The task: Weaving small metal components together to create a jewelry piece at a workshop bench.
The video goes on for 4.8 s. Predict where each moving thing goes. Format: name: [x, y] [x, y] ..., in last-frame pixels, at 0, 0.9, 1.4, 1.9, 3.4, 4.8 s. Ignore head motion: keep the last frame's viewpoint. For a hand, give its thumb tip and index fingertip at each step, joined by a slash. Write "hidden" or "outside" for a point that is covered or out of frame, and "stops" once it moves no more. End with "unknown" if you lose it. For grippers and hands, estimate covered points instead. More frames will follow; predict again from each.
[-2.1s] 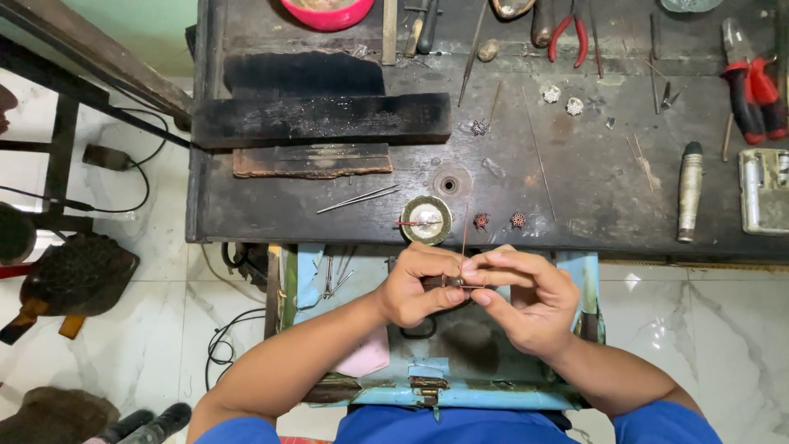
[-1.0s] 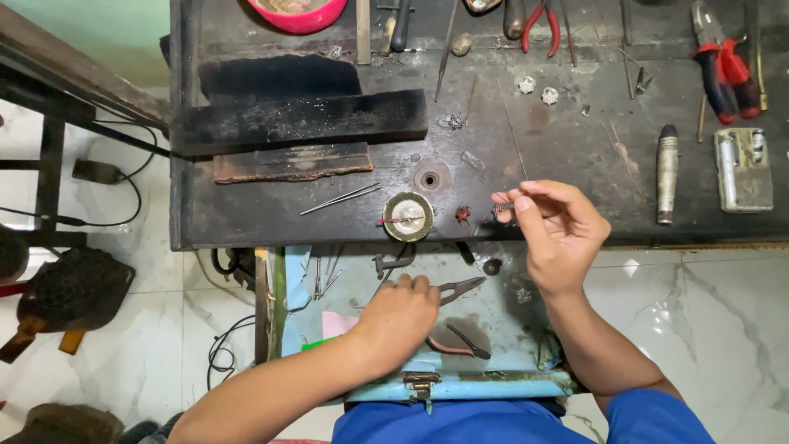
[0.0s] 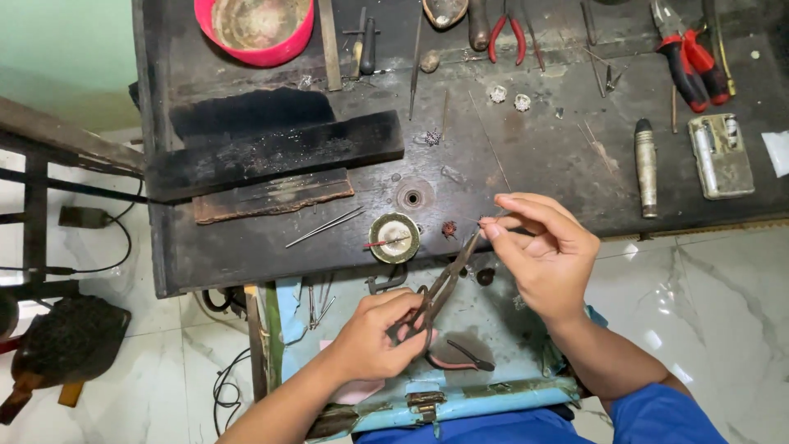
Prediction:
dark metal shears: [439, 290] [438, 288] [439, 288] [438, 288] [439, 292] [413, 319]
thin straight copper wire: [497, 216] [491, 225] [491, 224] [484, 219] [485, 224] [463, 203]
left hand: [432, 330]/[416, 329] [428, 324]/[418, 324] [430, 324]/[420, 324] [434, 324]/[426, 323] [436, 327]/[421, 329] [377, 340]/[368, 335]
right hand: [489, 229]/[503, 203] [485, 232]/[495, 210] [484, 233]/[494, 211] [476, 241]/[485, 209] [479, 237]/[487, 217] [469, 227]/[486, 205]

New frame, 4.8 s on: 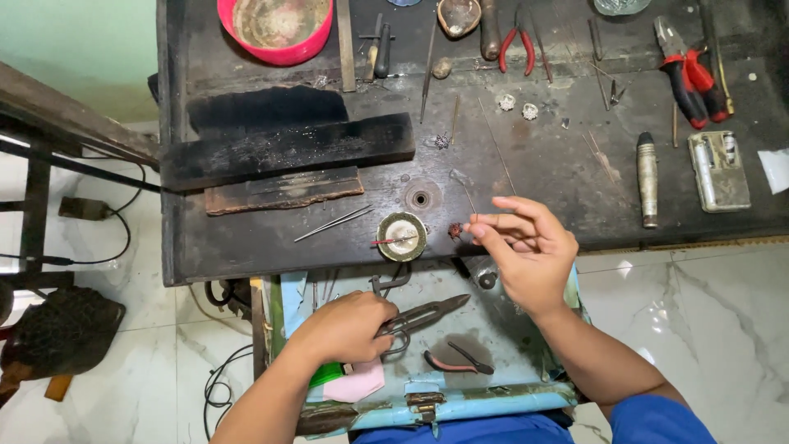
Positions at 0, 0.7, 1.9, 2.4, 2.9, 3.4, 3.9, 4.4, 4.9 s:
small bent copper wire piece: [473, 231] [467, 241] [448, 264] [445, 263] [444, 262] [444, 265] [444, 264] [439, 265] [431, 262]
left hand: [381, 337]/[372, 332] [387, 335]/[378, 326] [440, 256]/[453, 259] [438, 259]/[453, 260] [438, 260]/[451, 261] [438, 262]/[451, 261] [438, 260]/[451, 262] [431, 271]/[436, 265] [422, 260]/[427, 261]
right hand: [477, 227]/[496, 206] [473, 251]/[515, 220] [449, 269]/[468, 250] [443, 271]/[457, 261] [442, 271]/[451, 263] [444, 273]/[451, 269] [441, 275]/[451, 259] [450, 269]/[458, 254] [443, 274]/[448, 254]

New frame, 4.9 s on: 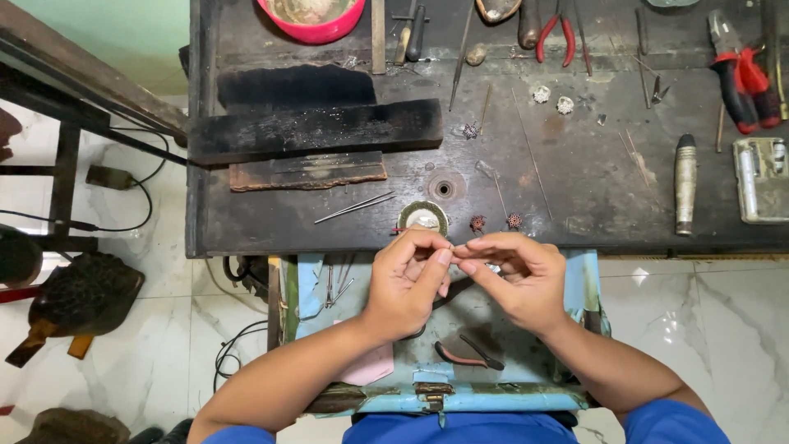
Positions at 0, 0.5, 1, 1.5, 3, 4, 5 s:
small bent copper wire piece: [452, 253] [459, 265] [459, 271] [460, 267] [466, 270] [466, 271] [441, 241]
left hand: [443, 251]/[449, 252] [454, 271]/[459, 272] [455, 277]/[460, 277] [449, 257]/[461, 261] [460, 268]/[471, 270] [461, 269]/[469, 272] [434, 240]/[435, 247]
right hand: [463, 266]/[471, 246] [465, 273]/[475, 274] [467, 279]/[476, 280] [465, 283]/[481, 258] [464, 281]/[476, 265] [463, 281]/[476, 263] [479, 242]/[478, 208]

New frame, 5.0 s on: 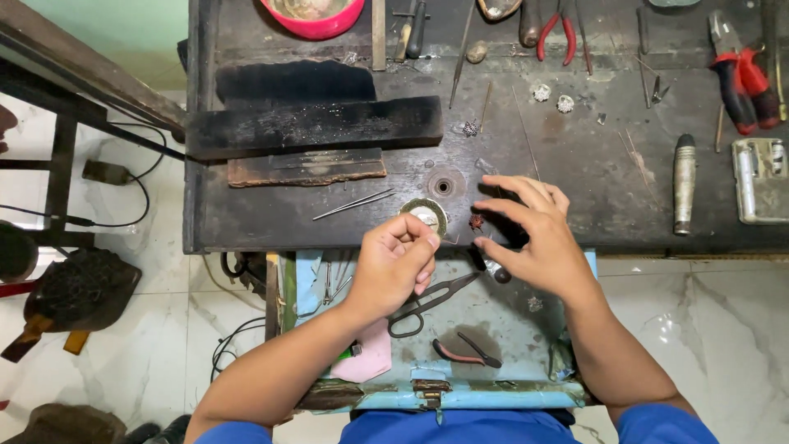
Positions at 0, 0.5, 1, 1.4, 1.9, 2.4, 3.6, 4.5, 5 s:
small bent copper wire piece: [440, 239] [449, 252] [452, 255] [452, 256] [452, 258] [454, 263] hidden hidden hidden
copper filigree ornament: [476, 221] [468, 249] [464, 250] [463, 254] [459, 256] [460, 263] [461, 271] [463, 272] [461, 261]
left hand: [434, 238]/[434, 245] [443, 248]/[445, 256] [447, 251]/[449, 259] [446, 253]/[450, 261] [445, 256]/[449, 263] [447, 259]/[452, 264] [455, 273]/[453, 272] [455, 273]/[458, 271] [449, 265]/[455, 260]
right hand: [479, 241]/[478, 206] [460, 263]/[468, 234] [466, 253]/[466, 238] [468, 254]/[465, 244] [465, 258]/[463, 248] [469, 269]/[463, 257] [471, 280]/[474, 274] [477, 275]/[477, 281] [464, 272]/[466, 249]

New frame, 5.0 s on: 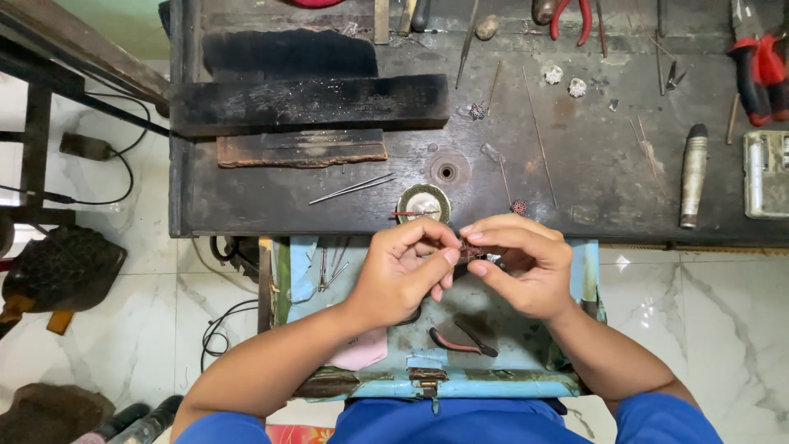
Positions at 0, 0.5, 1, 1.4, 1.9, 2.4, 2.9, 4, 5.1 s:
copper filigree ornament: [469, 252] [474, 248] [474, 248] [470, 246] [470, 246] [471, 246] [472, 246] [472, 246] [486, 257]
right hand: [469, 262]/[472, 238] [471, 264]/[480, 238] [469, 265]/[478, 236] [464, 262]/[475, 234] [464, 265]/[479, 241] [465, 267]/[481, 240] [464, 267]/[479, 243] [467, 266]/[485, 238] [472, 287]/[501, 248]

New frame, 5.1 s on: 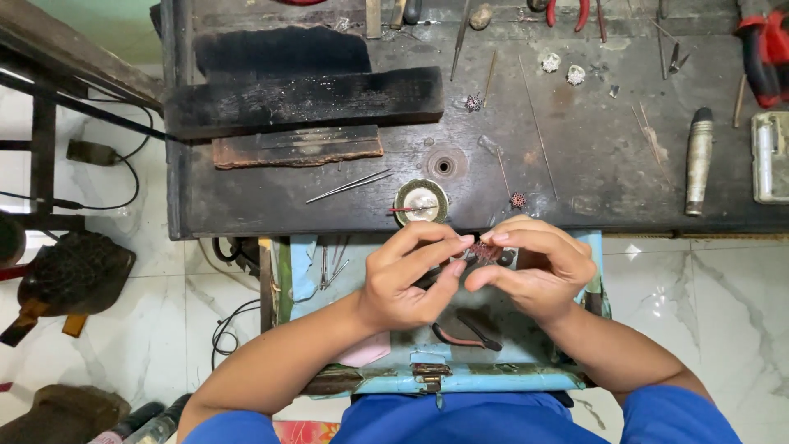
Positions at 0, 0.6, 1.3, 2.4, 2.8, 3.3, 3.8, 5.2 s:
copper filigree ornament: [482, 252] [466, 248] [468, 252] [466, 254] [467, 251] [471, 250] [476, 242] [466, 249]
left hand: [459, 254]/[467, 244] [461, 245]/[460, 236] [452, 250]/[476, 236] [451, 250]/[479, 242] [452, 248]/[480, 238] [457, 252]/[469, 237] [455, 258]/[459, 223] [462, 250]/[454, 244]
right hand: [469, 282]/[498, 242] [465, 273]/[475, 245] [458, 274]/[473, 238] [461, 262]/[473, 248] [457, 264]/[480, 238] [459, 275]/[478, 242] [472, 262]/[484, 234] [462, 268]/[475, 242]

